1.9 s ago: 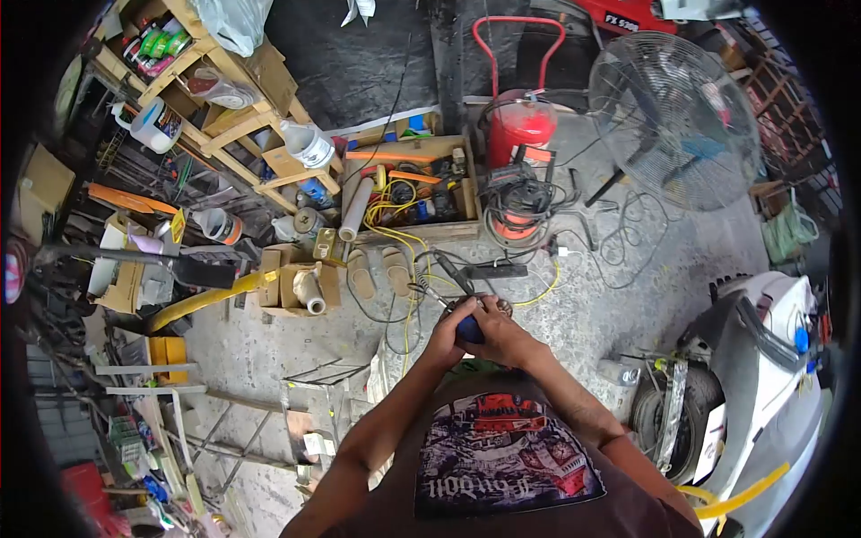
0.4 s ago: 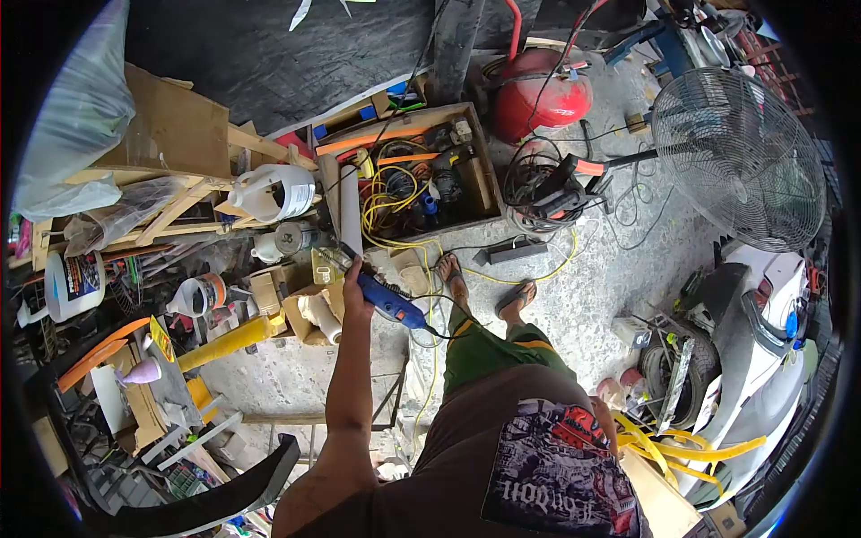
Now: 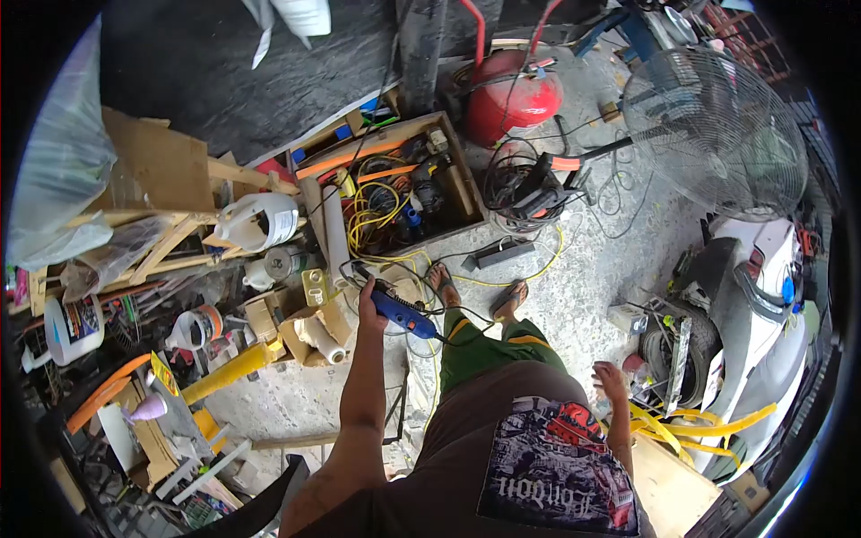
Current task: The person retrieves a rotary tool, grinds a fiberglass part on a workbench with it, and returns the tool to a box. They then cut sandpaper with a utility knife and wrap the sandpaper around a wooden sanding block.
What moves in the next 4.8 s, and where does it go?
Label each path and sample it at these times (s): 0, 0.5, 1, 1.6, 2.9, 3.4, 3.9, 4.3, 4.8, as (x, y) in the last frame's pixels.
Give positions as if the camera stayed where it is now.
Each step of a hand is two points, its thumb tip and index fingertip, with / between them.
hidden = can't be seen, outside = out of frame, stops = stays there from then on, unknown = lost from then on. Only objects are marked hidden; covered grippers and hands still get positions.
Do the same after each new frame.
blue rotary tool: (401, 312) (397, 245) (380, 213) (379, 225) (365, 185) (365, 185) (365, 185) (365, 185) hidden
large dark sandpaper sheet: hidden hidden hidden hidden hidden hidden (461, 263) (569, 387) (582, 456)
left hand: (372, 275)/(379, 282) (357, 231)/(369, 226) (335, 220)/(349, 216) (341, 227)/(352, 226) (409, 156)/(406, 153) (416, 153)/(412, 149) (448, 264)/(439, 269) (572, 404)/(567, 401) (575, 413)/(569, 406)
right hand: (596, 368)/(594, 364) (579, 403)/(578, 398) (584, 403)/(582, 401) (577, 409)/(577, 407) (430, 324)/(422, 318) (435, 319)/(425, 309) (453, 323)/(457, 316) (575, 381)/(549, 367) (587, 449)/(592, 449)

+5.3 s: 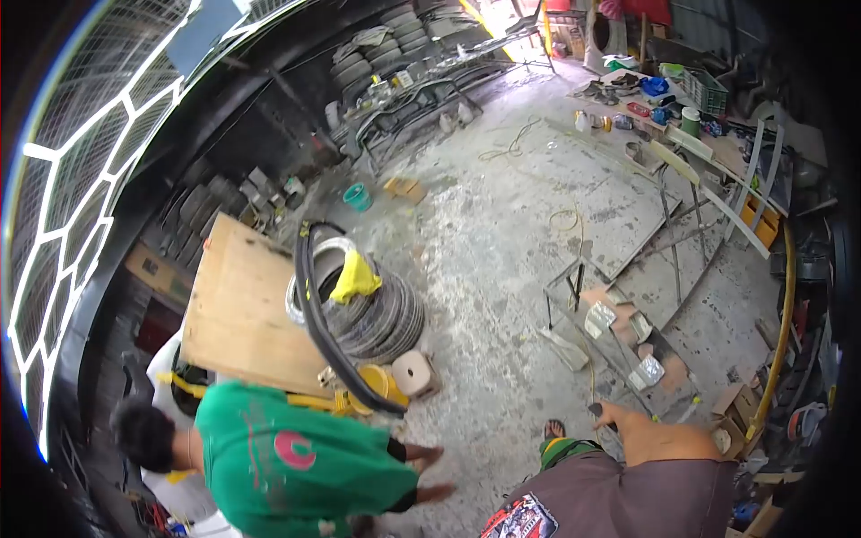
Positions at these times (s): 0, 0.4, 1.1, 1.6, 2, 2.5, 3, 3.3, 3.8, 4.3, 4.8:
large dark sandpaper sheet: (597, 412) (550, 329) (518, 300) (519, 163) (507, 157) (520, 134) (526, 80) (530, 68) (535, 52) (516, 44) (496, 45)
left hand: (424, 458)/(428, 464) (433, 371)/(436, 378) (398, 248)/(398, 254) (422, 192)/(423, 196) (422, 158)/(422, 162) (441, 100)/(442, 103) (464, 94)/(463, 98) (467, 70)/(465, 73) (487, 67)/(487, 69) (488, 63)/(487, 66) (492, 36)/(493, 38)
right hand: (590, 433)/(595, 404) (530, 329)/(541, 310) (492, 282)/(511, 281) (496, 148)/(511, 147) (484, 140)/(499, 141) (501, 115)/(518, 120) (513, 71)/(524, 71) (507, 79)/(517, 83) (526, 47)/(533, 47) (509, 39)/(514, 40) (493, 38)/(492, 37)

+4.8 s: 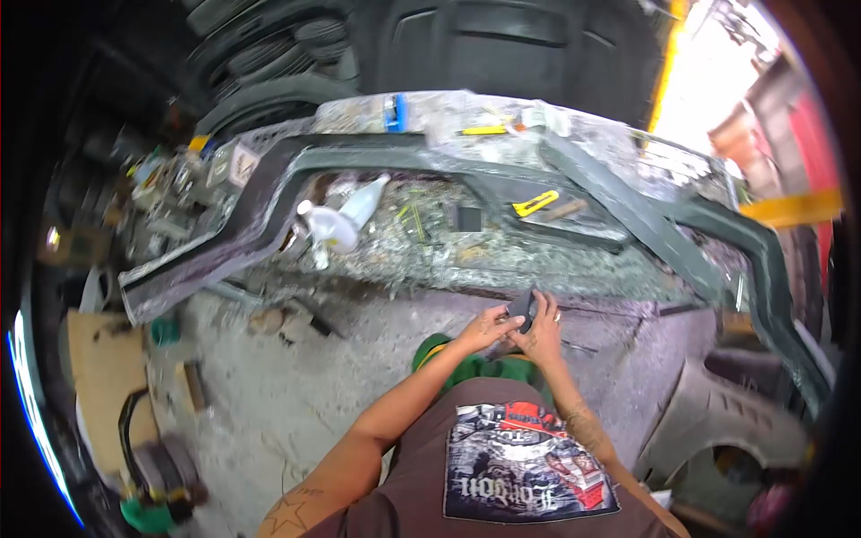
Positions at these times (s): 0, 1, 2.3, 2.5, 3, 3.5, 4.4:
large dark sandpaper sheet: (522, 309) (407, 243) stops
yellow utility knife: (534, 203) (534, 203) (489, 260) (499, 262) (499, 277) (534, 271) (537, 257)
wooden sanding block: (564, 210) (564, 210) (557, 213) (553, 217) (592, 246) (650, 261) hidden
left hand: (520, 320)/(515, 326) (450, 205)/(447, 202) (505, 270)/(496, 271) (510, 273)/(500, 271) (506, 280)/(498, 274) (542, 270)/(539, 260) (561, 265)/(560, 257)
right hand: (511, 331)/(539, 292) (543, 300)/(572, 285) (580, 212)/(573, 191) (576, 221)/(567, 195) (607, 249)/(610, 238) (635, 267)/(644, 248) (650, 263)/(659, 256)

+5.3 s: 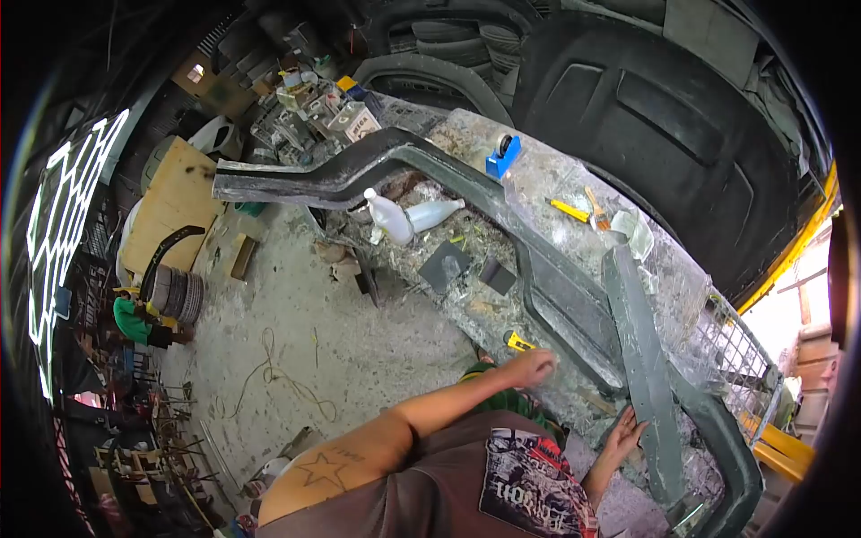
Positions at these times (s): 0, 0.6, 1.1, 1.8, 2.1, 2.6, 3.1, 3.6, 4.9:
small folded dark sandpaper: (496, 276) (496, 276) (496, 276) (488, 269) (480, 262) (479, 296) (469, 294) (480, 357) (568, 408)
long flat gray fiberglass panel: (643, 366) (642, 355) (581, 364) stops
left hand: (550, 371)/(552, 368) (537, 319)/(542, 316) (516, 314)/(521, 318) (486, 265)/(478, 267) (463, 248)/(457, 254) (440, 238)/(439, 246) (455, 273)/(459, 281) (479, 344)/(475, 345) (491, 328)/(490, 318)
right hand: (650, 421)/(646, 408) (652, 445)/(655, 433) (611, 406)/(601, 397) (580, 392)/(569, 392) (546, 359)/(541, 360) (479, 287)/(479, 290) (475, 288)/(474, 291) (486, 354)/(487, 357) (569, 418)/(567, 420)

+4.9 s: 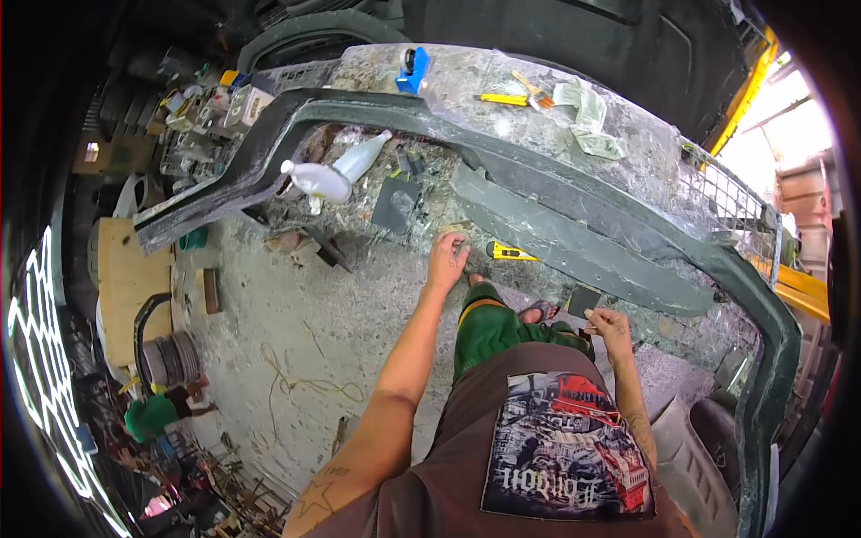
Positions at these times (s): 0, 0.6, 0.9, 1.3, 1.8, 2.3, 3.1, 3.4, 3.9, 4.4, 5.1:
small folded dark sandpaper: (583, 301) (568, 282) (538, 265) (577, 266) (599, 289) (594, 301) (585, 268) (638, 304) (668, 275) (643, 283) (573, 315)
yellow utility knife: (511, 253) (462, 270) (378, 206) (370, 190) stops
wooden sanding block: hidden hidden hidden hidden hidden hidden hidden hidden (616, 285) (572, 309) (514, 318)
long flat gray fiberglass panel: (579, 249) (579, 249) (579, 249) (579, 249) (553, 276) (551, 287) (567, 245) (571, 252) stops
left hand: (470, 248)/(464, 238) (434, 262)/(434, 259) (356, 224)/(358, 227) (395, 205)/(395, 207) (455, 213)/(451, 207) (446, 213)/(438, 203) (467, 200)/(471, 188) (555, 301)/(558, 296) (590, 301)/(598, 282) (561, 326)/(556, 320) (523, 350)/(525, 308)
right hand: (590, 313)/(587, 316) (565, 297)/(564, 301) (541, 281)/(539, 289) (577, 278)/(575, 281) (592, 300)/(589, 300) (584, 313)/(583, 310) (580, 278)/(578, 279) (627, 316)/(622, 312) (663, 286)/(653, 281) (643, 295)/(635, 293) (576, 330)/(573, 331)

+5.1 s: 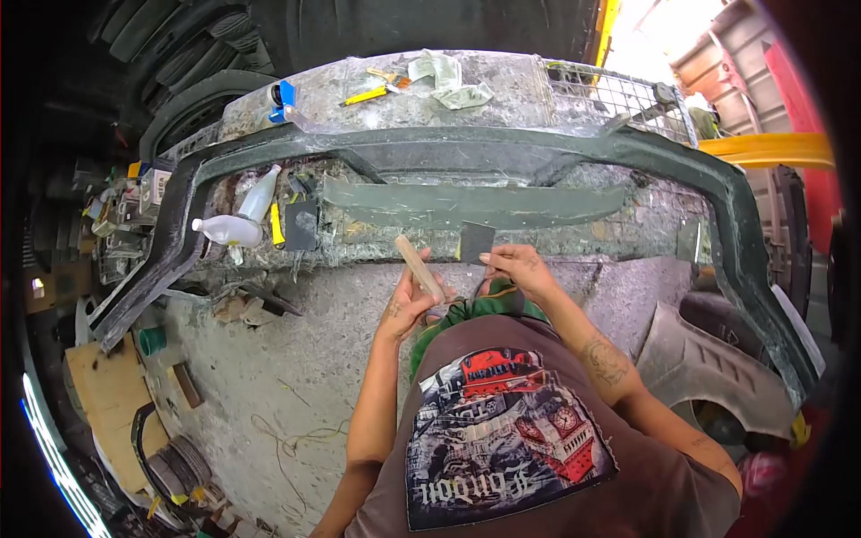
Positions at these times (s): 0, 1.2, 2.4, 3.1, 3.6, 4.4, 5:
small folded dark sandpaper: (476, 243) (405, 309) (313, 212) (275, 181) stops
wooden sanding block: (420, 269) (396, 320) (267, 208) (238, 205) (240, 205) (258, 197) (247, 200)
worn creased gray sandpaper: (304, 182) (304, 182) (304, 182) (277, 200) (287, 197) (309, 190) (304, 194)
left hand: (440, 294)/(429, 257) (383, 308)/(412, 305) (283, 203)/(283, 215) (250, 203)/(250, 211) (248, 201)/(251, 194) (266, 198)/(261, 196) (259, 198)/(268, 197)
right hand: (488, 257)/(488, 261) (420, 300)/(423, 299) (318, 207)/(327, 206) (261, 195)/(272, 190) (281, 187)/(279, 188) (290, 203)/(296, 188) (276, 197)/(285, 173)

